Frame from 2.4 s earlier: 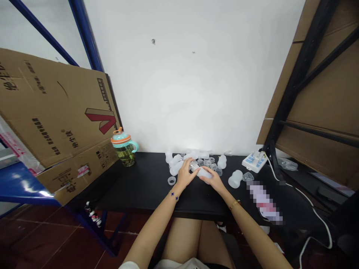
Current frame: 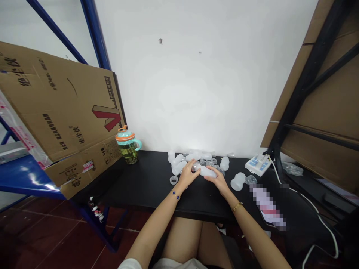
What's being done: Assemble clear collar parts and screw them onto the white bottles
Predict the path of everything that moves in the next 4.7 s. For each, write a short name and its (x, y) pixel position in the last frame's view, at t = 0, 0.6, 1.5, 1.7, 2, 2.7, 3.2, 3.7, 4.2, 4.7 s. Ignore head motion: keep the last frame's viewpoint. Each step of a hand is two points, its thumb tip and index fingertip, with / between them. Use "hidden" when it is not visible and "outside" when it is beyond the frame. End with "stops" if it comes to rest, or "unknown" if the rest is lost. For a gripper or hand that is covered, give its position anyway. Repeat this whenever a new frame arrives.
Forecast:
right hand: (204, 176)/(206, 167) (205, 177)/(206, 168) (210, 169)/(205, 171) (206, 174)/(205, 170) (210, 170)/(205, 171) (210, 169)/(205, 172) (206, 173)/(205, 170) (205, 174)/(204, 171) (210, 170)/(204, 173) (206, 174)/(205, 171)

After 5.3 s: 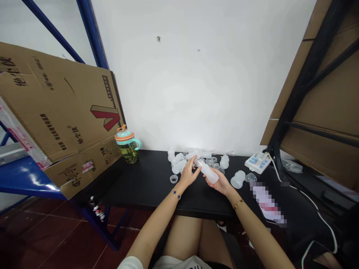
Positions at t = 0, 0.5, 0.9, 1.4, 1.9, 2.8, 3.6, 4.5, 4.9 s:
frosted white bottle: (210, 174) (208, 174) (207, 174) (207, 173) (211, 168) (212, 168) (233, 154) (235, 162) (235, 162)
clear collar with nipple: (201, 164) (198, 164) (197, 164) (198, 163) (209, 158) (211, 157) (242, 149) (238, 155) (238, 155)
left hand: (200, 167)/(197, 156) (199, 167)/(196, 157) (198, 167)/(196, 158) (199, 166)/(193, 155) (201, 167)/(200, 161) (202, 168)/(202, 165) (205, 172)/(204, 169) (205, 173)/(204, 171) (205, 173)/(204, 172)
right hand: (210, 168)/(205, 171) (207, 169)/(204, 172) (206, 170)/(203, 170) (206, 170)/(203, 168) (212, 166)/(210, 164) (212, 167)/(211, 163) (228, 155)/(231, 151) (231, 162)/(237, 158) (232, 160)/(241, 153)

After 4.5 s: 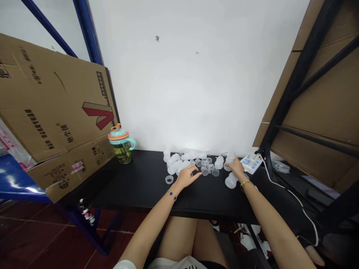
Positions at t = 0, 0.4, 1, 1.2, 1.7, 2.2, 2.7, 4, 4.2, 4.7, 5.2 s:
clear dome cap: (215, 173) (215, 173) (215, 173) (215, 173) (215, 173) (215, 173) (210, 170) (209, 169) (207, 170) (204, 172) (204, 172)
left hand: (201, 173)/(199, 172) (201, 173)/(199, 172) (200, 173)/(199, 173) (197, 173)/(198, 173) (197, 177)/(195, 180) (196, 178)/(196, 180) (198, 177)/(198, 178) (198, 176)/(199, 177) (197, 174)/(199, 171) (196, 171)/(197, 169) (194, 172)/(196, 171)
right hand: (226, 163)/(231, 159) (226, 161)/(235, 154) (222, 156)/(219, 153) (205, 166)/(201, 167) (199, 177)/(197, 179) (201, 177)/(198, 179) (211, 171)/(206, 169) (208, 169)/(207, 169) (205, 168)/(205, 169) (200, 172)/(201, 172) (200, 172)/(201, 172)

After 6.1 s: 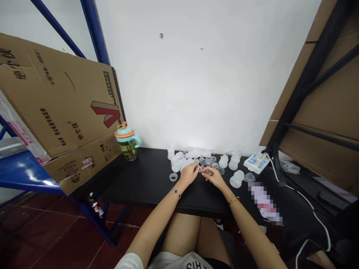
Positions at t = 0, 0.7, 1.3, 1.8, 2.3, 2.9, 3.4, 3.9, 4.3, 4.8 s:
clear silicone nipple: (200, 169) (202, 171) (203, 173) (203, 174) (203, 174) (202, 174) (200, 170) (198, 166) (197, 166) (194, 164)
right hand: (202, 173)/(202, 172) (206, 169)/(206, 170) (218, 168)/(215, 162) (218, 170)/(213, 163) (214, 168)/(213, 165) (214, 165)/(214, 164) (216, 162)/(217, 162) (215, 163)/(216, 163) (212, 165)/(212, 164) (211, 165)/(211, 164)

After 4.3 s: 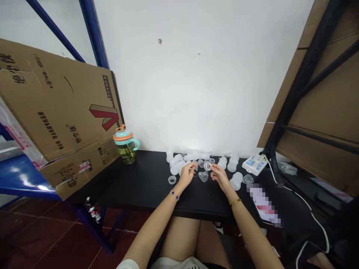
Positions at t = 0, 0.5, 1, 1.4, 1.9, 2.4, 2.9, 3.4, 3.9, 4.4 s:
left hand: (194, 167)/(197, 169) (197, 166)/(196, 167) (199, 169)/(198, 164) (199, 168)/(198, 165) (200, 169)/(198, 164) (203, 172)/(199, 167) (204, 174)/(201, 166) stops

